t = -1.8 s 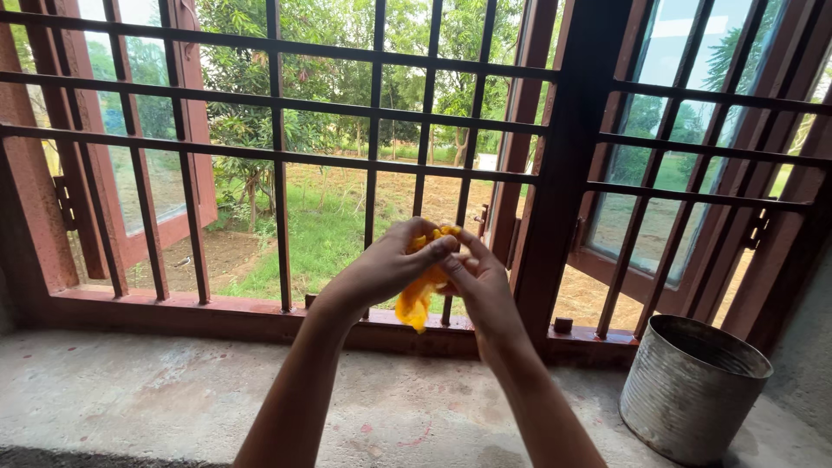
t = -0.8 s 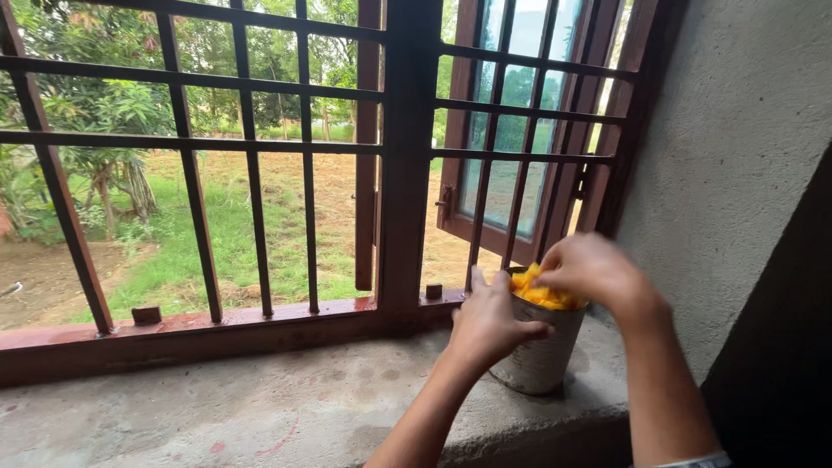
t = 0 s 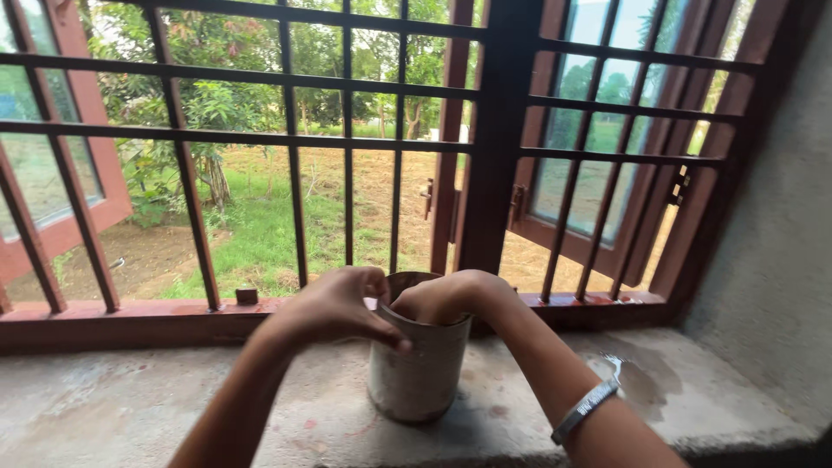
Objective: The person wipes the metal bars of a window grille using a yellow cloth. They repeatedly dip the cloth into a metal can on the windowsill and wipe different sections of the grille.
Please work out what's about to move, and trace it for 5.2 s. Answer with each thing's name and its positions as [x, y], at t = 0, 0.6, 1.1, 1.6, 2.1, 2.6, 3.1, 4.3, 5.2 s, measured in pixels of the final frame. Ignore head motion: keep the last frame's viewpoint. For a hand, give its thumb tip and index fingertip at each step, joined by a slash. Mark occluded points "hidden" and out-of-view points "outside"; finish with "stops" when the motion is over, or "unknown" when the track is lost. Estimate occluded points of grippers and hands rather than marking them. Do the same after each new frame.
yellow cloth: [500, 306] [398, 306] [395, 258] [395, 273] [388, 270] [372, 280] [377, 277] [387, 263] [324, 115]
metal can: [419, 354] [398, 352] stops
left hand: [400, 352]/[380, 313] [371, 257]/[365, 259] [394, 237]/[376, 232] [408, 251]/[392, 225] [361, 281]/[356, 271] [362, 295]/[353, 285] [365, 293]/[350, 289] [367, 274]/[346, 255] [331, 253]/[331, 236]
right hand: [405, 349]/[391, 331] [385, 320]/[372, 304] [387, 220]/[375, 211] [374, 207]/[370, 241] [370, 252]/[383, 277] [361, 273]/[383, 305] [357, 252]/[385, 298] [374, 222]/[389, 263] [313, 148]/[295, 117]

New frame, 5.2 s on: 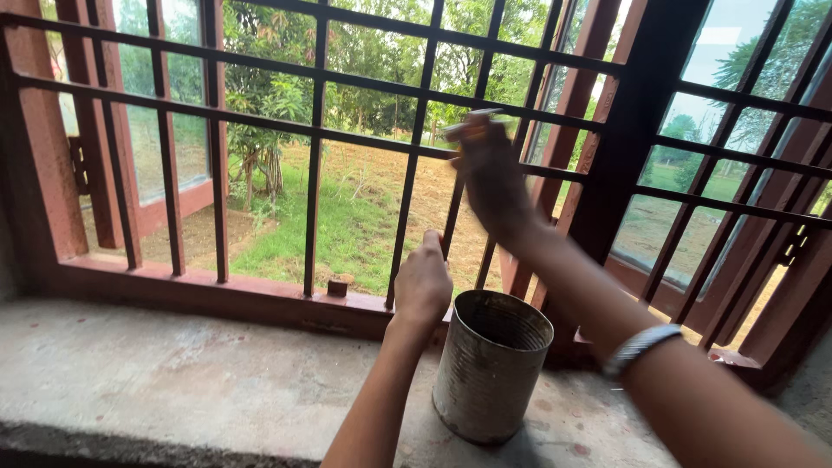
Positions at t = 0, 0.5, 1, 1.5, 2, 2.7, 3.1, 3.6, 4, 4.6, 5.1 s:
yellow cloth: [473, 130] [555, 180] [562, 176] [521, 174] [489, 161] [517, 162] [597, 145] [588, 204] [580, 244] [570, 308] [568, 319]
left hand: [437, 261]/[436, 244] [490, 165]/[461, 121] [473, 190]/[452, 157] [468, 186]/[456, 155] [466, 187]/[455, 155] [475, 185]/[461, 151] [472, 181]/[458, 150] [472, 185]/[457, 151] [466, 181]/[456, 151] stops
right hand: [451, 159]/[448, 129] [558, 189]/[557, 151] [555, 187]/[570, 165] [532, 179]/[542, 162] [500, 170]/[509, 157] [532, 164]/[537, 141] [606, 142]/[624, 118] [592, 194]/[601, 184] [585, 227]/[589, 221] [586, 309]/[574, 300] [581, 310]/[571, 311]

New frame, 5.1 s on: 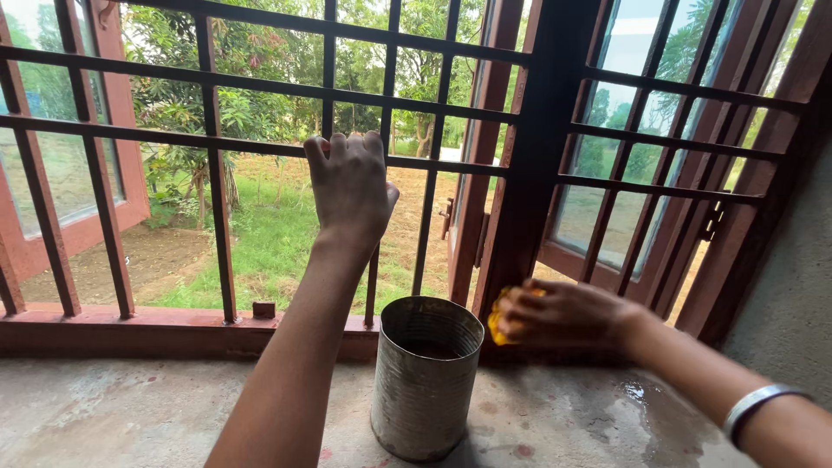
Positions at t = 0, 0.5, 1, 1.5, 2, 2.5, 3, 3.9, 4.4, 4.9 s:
yellow cloth: [502, 320] [490, 318] [506, 280] [543, 200] [547, 182] [395, 150] [361, 137] [326, 149] [313, 156] [299, 150]
left hand: [385, 185]/[369, 157] [386, 186]/[369, 157] [384, 188]/[367, 158] [389, 189]/[370, 156] [384, 187]/[370, 156] [411, 194]/[369, 147] [328, 139]/[339, 108] [322, 155]/[307, 138] [286, 158]/[286, 130] [286, 148]/[282, 129]
right hand: [515, 309]/[503, 312] [506, 310]/[501, 302] [522, 261]/[510, 252] [561, 207]/[566, 184] [544, 194]/[559, 169] [402, 158]/[406, 134] [403, 175]/[418, 142] [421, 166]/[454, 188] stops

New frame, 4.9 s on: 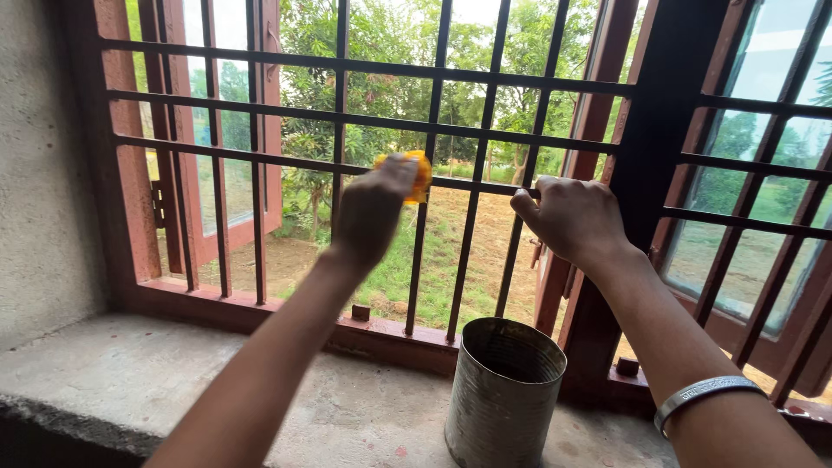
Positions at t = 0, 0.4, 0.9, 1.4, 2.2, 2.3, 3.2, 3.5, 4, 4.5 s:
yellow cloth: [411, 175] [291, 190] [329, 168] [413, 177] [458, 184] [423, 178] [463, 75] [481, 74] [478, 96] [444, 80]
left hand: [400, 173]/[399, 157] [285, 199]/[281, 178] [326, 167]/[317, 159] [404, 175]/[402, 161] [450, 185]/[447, 175] [422, 175]/[416, 163] [473, 68]/[468, 64] [485, 72]/[471, 66] [461, 86]/[458, 71] [454, 82]/[425, 79]
right hand: [517, 197]/[547, 216] [517, 197]/[547, 216] [518, 197]/[547, 218] [515, 196]/[546, 212] [512, 200]/[544, 214] [515, 202]/[545, 210] [537, 86]/[560, 94] [540, 89]/[559, 92] [542, 93]/[562, 87] [546, 100]/[567, 82]

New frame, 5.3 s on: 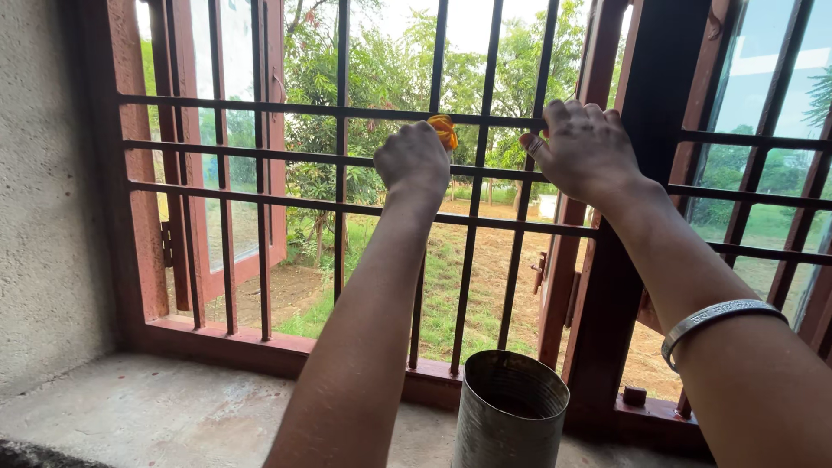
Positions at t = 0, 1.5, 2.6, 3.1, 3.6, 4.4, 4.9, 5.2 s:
yellow cloth: [442, 133] [439, 132] [415, 159] [458, 162] [392, 160] [423, 161] [401, 159] [532, 179]
left hand: [442, 149]/[425, 160] [447, 144]/[421, 156] [422, 150]/[395, 163] [459, 155]/[433, 149] [405, 163]/[373, 160] [435, 168]/[403, 163] [401, 159]/[382, 142] [520, 168]/[517, 149]

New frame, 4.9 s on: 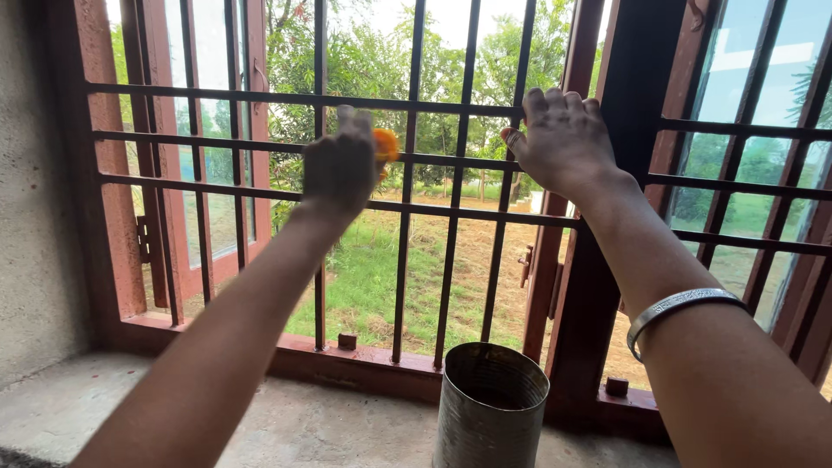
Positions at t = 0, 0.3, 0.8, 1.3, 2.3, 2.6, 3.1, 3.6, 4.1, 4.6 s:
yellow cloth: [383, 148] [516, 169] [424, 163] [504, 129] [522, 165] [536, 150] [534, 166] [514, 176] stops
left hand: [383, 148]/[364, 130] [504, 158]/[501, 139] [416, 161]/[409, 150] [497, 94]/[506, 111] [478, 191]/[456, 167] stops
right hand: [513, 137]/[533, 98] [519, 138]/[537, 103] [509, 141]/[531, 102] [491, 182]/[505, 99] [527, 177]/[542, 146] [546, 150]/[559, 148] [527, 181]/[542, 145] [519, 171]/[525, 156] stops

